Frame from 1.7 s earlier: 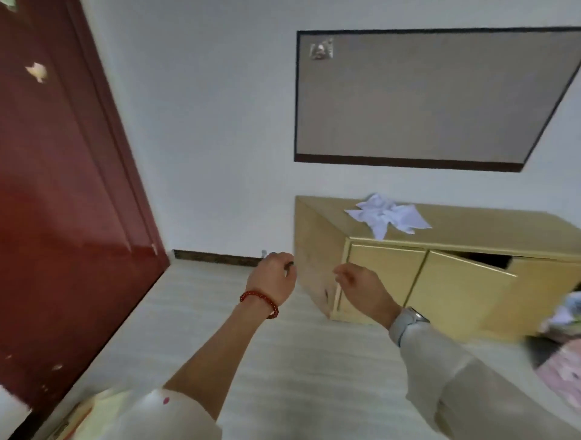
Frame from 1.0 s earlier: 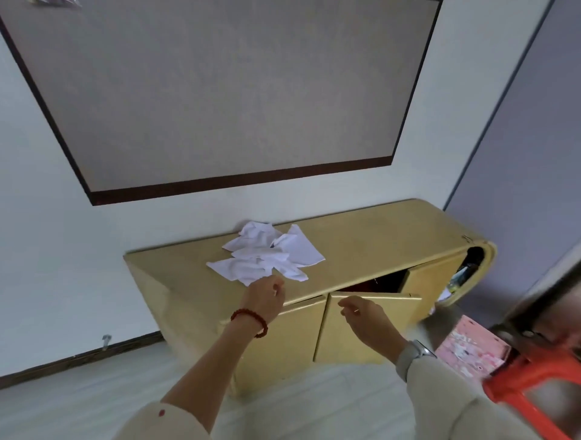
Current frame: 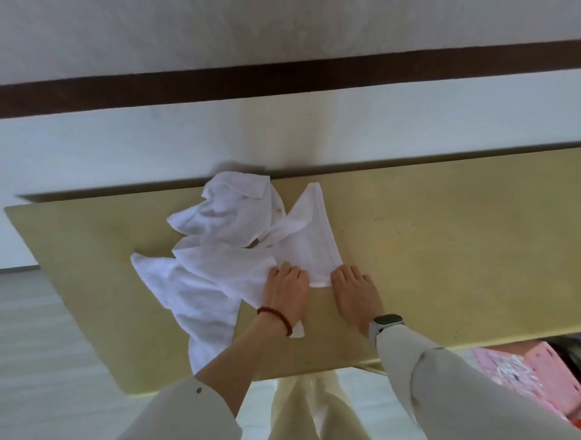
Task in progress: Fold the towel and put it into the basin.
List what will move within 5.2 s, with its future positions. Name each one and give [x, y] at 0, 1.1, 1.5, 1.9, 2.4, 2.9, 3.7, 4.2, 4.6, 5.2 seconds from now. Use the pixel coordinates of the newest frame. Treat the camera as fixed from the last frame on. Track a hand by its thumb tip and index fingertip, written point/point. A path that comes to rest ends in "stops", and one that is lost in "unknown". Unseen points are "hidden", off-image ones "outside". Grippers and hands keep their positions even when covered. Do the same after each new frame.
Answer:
white square towel: [307, 240] [500, 128] [442, 247] [435, 253] [418, 249] [416, 245] [412, 245] [412, 245] [420, 244] [422, 259]
left hand: [303, 301]/[301, 301] [456, 92]/[443, 98] [393, 274]/[395, 272] [387, 233]/[388, 230] [364, 222]/[362, 221] [362, 216]/[362, 216] [361, 214]/[359, 214] [404, 241]/[396, 223] [406, 238]/[385, 216] [405, 253]/[379, 239]
right hand: [344, 292]/[340, 292] outside [512, 264]/[508, 267] [505, 231]/[495, 233] [474, 213]/[465, 216] [472, 212]/[465, 215] [469, 215]/[462, 214] [431, 239]/[424, 222] [465, 241]/[462, 224] [476, 249]/[477, 251]

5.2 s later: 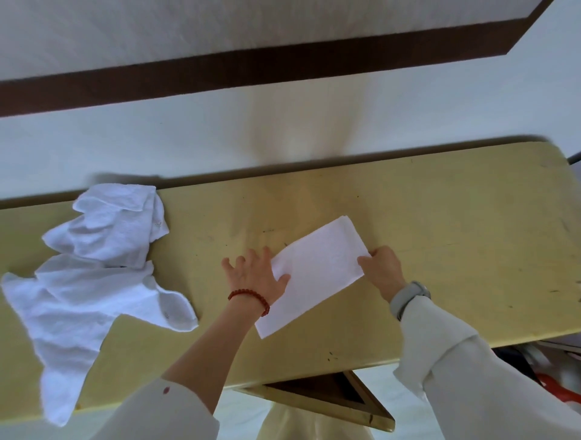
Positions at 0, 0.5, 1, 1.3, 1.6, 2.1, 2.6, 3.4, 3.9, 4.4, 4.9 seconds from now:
white square towel: [311, 274] [322, 259] [326, 246] [323, 243] [322, 234] [324, 226] [323, 245] [325, 248] [329, 247] [327, 246] [320, 248]
left hand: [286, 270]/[265, 253] [316, 201]/[326, 167] [316, 189]/[316, 177] [304, 183]/[306, 182] [300, 173]/[303, 167] [298, 181]/[299, 182] [299, 268]/[304, 268] [301, 276]/[299, 279] [314, 270]/[316, 253] [319, 265]/[321, 224] [318, 266]/[306, 218]
right hand: [367, 262]/[365, 266] [358, 201]/[349, 202] [364, 188]/[358, 178] [353, 184]/[349, 175] [350, 171]/[344, 168] [357, 182]/[349, 177] [357, 266]/[348, 264] [359, 282]/[349, 274] [364, 226]/[362, 216] [357, 223]/[347, 209] [332, 242]/[338, 219]

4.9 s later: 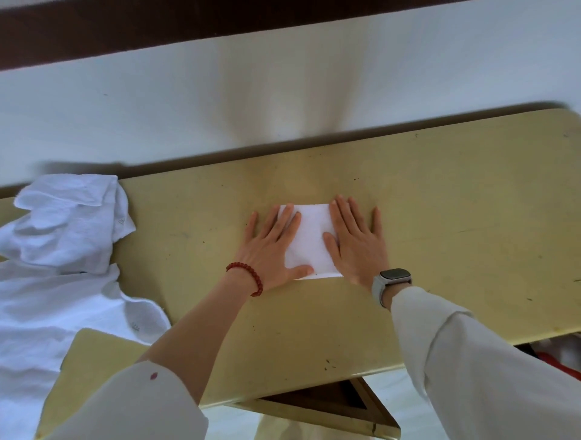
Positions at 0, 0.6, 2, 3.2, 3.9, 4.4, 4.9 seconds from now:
left hand: [312, 263]/[296, 207] [310, 263]/[270, 206] unknown
right hand: [326, 234]/[333, 207] [318, 212]/[322, 211] unknown

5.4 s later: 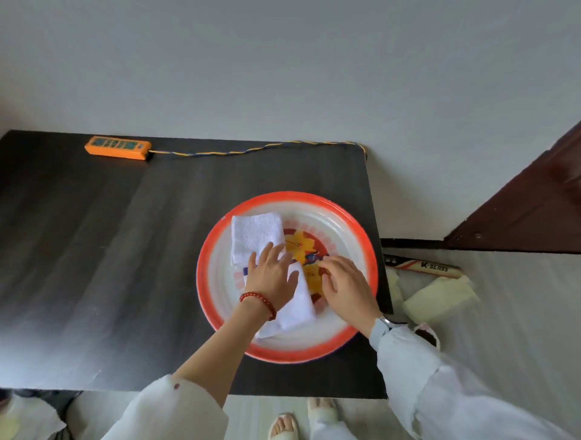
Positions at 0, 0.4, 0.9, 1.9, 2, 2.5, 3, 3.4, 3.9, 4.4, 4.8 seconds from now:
left hand: [297, 268]/[294, 249] outside unknown
right hand: [324, 273]/[317, 260] outside unknown

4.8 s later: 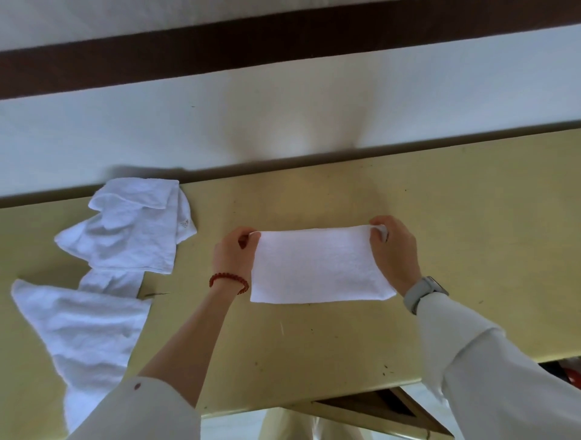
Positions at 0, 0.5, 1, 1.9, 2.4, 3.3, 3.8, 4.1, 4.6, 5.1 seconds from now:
white square towel: [317, 265] [316, 265] [318, 264] [322, 268] [325, 278] [335, 251] [335, 253] stops
left hand: [253, 232]/[258, 232] [248, 232]/[252, 231] [301, 266]/[297, 242] [311, 261]/[304, 227] [311, 240]/[311, 194] [298, 222]/[302, 217] [296, 271]/[302, 270] [293, 276]/[298, 276] [296, 286]/[296, 284] [294, 291]/[295, 291]
right hand: [379, 228]/[371, 220] [374, 229]/[369, 225] [332, 261]/[329, 241] [374, 274]/[382, 282] [373, 223]/[357, 194] [378, 228]/[371, 223] [364, 288]/[357, 283] [361, 292]/[355, 289] [359, 290]/[355, 291] [357, 292]/[355, 295]

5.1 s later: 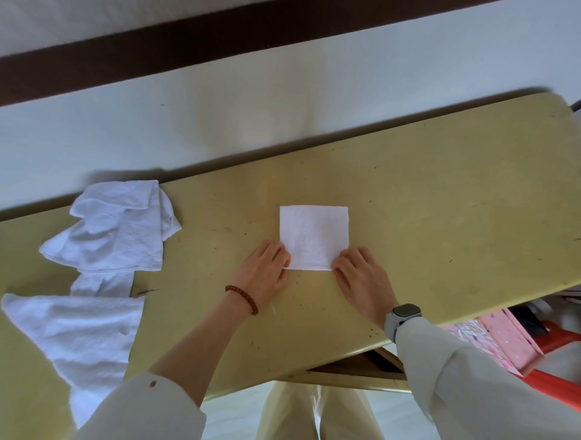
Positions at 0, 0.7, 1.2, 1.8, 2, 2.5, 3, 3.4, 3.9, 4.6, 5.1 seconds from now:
white square towel: [314, 237] [315, 238] [315, 237] [315, 223] [294, 232] outside hidden hidden hidden hidden hidden
left hand: [280, 271]/[282, 271] [303, 233]/[302, 218] [299, 233]/[284, 203] [290, 224]/[283, 212] [257, 218]/[259, 227] outside unknown
right hand: [338, 265]/[337, 269] [324, 230]/[322, 213] [329, 222]/[336, 199] [337, 215]/[337, 211] [317, 203]/[320, 197] outside unknown

